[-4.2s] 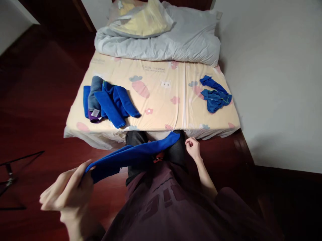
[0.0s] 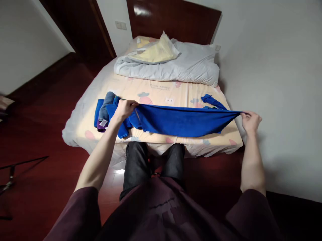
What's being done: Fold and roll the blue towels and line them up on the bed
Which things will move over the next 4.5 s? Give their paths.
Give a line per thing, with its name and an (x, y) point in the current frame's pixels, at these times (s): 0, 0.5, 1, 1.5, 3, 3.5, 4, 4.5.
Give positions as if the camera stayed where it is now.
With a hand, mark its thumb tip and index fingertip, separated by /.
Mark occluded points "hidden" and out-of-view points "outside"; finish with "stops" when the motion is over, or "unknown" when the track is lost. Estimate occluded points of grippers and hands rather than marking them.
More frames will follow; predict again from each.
long blue towel: (185, 120) (180, 116) (178, 127) (175, 129) (174, 128) (172, 130) (172, 127) (170, 128)
rolled blue towel: (136, 119) (136, 119) (136, 119) (134, 113) (131, 115) stops
left hand: (137, 104)/(138, 106) (141, 128)/(146, 125) (141, 142)/(144, 141) (141, 129)/(145, 124) (138, 131)/(138, 130) (145, 115)/(146, 114) (142, 109)/(142, 109) (157, 117)/(155, 113)
right hand: (241, 114)/(241, 113) (221, 129)/(220, 127) (211, 142)/(210, 141) (210, 145)/(208, 140) (207, 136)/(207, 133) (204, 121)/(203, 119) (205, 119)/(204, 116) (212, 116)/(213, 114)

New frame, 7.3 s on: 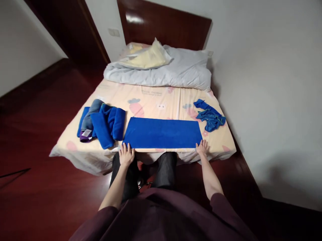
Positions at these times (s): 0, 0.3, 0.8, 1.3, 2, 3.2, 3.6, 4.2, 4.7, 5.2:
long blue towel: (163, 133) (163, 133) (163, 133) (163, 133) (163, 133) (160, 132) (161, 133) (162, 132) (165, 131) (186, 113)
left hand: (133, 150)/(128, 144) (129, 162)/(127, 155) (130, 163)/(127, 156) (130, 164)/(127, 156) (151, 150)/(153, 149) (169, 120)/(169, 119) (168, 119)/(168, 117) (169, 115)/(170, 114) (170, 104)/(171, 103) (171, 84)/(171, 80)
right hand: (197, 144)/(202, 140) (178, 154)/(179, 147) (162, 167)/(160, 163) (163, 153)/(164, 151) (166, 147)/(165, 149) (167, 148)/(166, 146) (166, 149)/(166, 146) (169, 150)/(167, 148) (183, 143)/(182, 144) (220, 114)/(217, 114)

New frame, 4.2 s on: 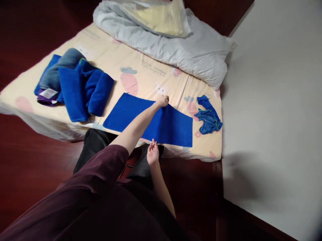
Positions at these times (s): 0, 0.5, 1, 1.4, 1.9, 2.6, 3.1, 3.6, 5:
long blue towel: (153, 121) (157, 124) (190, 115) (201, 113) (188, 123) (138, 117) (148, 79) (139, 111) (138, 120)
left hand: (167, 104)/(168, 102) (173, 91)/(174, 91) (184, 64)/(186, 59) (189, 47)/(190, 42) (165, 50)/(159, 38) (95, 60)/(97, 56) (116, 43)/(114, 37) (109, 119)/(110, 114) (116, 123)/(113, 120)
right hand: (156, 143)/(155, 141) (174, 142)/(172, 142) (232, 129)/(226, 125) (262, 122)/(261, 122) (253, 124)/(254, 123) (201, 107)/(206, 104) (187, 80)/(194, 81) (156, 131)/(160, 130) (153, 133)/(158, 136)

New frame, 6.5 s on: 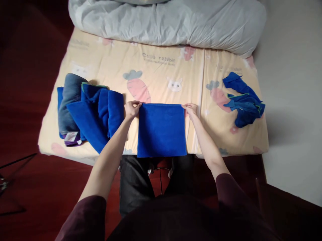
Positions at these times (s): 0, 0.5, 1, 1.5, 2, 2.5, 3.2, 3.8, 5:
left hand: (141, 104)/(141, 104) (142, 103)/(142, 102) (143, 102)/(142, 102) (158, 110)/(156, 102) (161, 121)/(160, 111) (160, 133)/(159, 123) (147, 149)/(144, 138) (136, 161)/(137, 152) (139, 154)/(138, 156)
right hand: (179, 104)/(185, 106) (180, 103)/(184, 104) (179, 105)/(181, 105) (167, 112)/(167, 104) (162, 122)/(162, 112) (165, 131)/(164, 121) (179, 144)/(180, 135) (187, 156)/(186, 149) (185, 152)/(187, 154)

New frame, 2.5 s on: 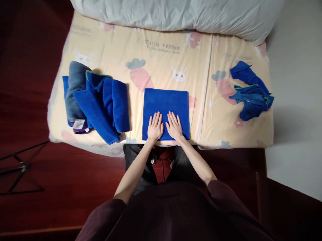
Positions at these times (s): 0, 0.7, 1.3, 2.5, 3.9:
left hand: (163, 124)/(163, 114) (151, 139)/(148, 128) (141, 150)/(141, 142) (143, 143)/(142, 145) (144, 135)/(143, 134)
right hand: (168, 122)/(167, 113) (182, 135)/(183, 126) (190, 147)/(189, 140) (188, 143)/(189, 146) unknown

